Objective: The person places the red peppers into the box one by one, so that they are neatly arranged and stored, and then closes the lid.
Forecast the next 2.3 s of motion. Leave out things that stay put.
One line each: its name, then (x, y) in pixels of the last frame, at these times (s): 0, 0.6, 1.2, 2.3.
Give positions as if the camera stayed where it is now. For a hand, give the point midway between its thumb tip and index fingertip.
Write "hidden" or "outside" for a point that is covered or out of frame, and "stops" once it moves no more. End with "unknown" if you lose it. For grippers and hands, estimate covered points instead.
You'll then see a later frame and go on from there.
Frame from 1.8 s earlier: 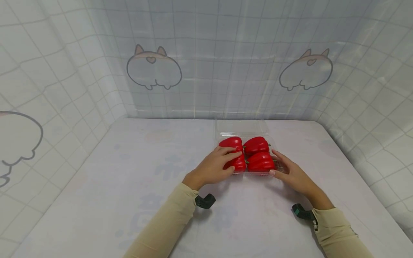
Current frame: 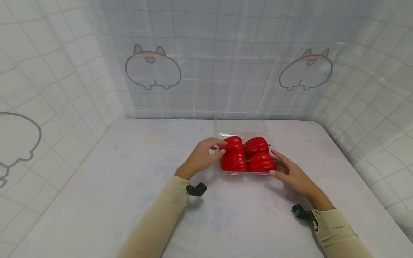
left hand: (220, 149) (208, 133) (211, 128) (212, 123)

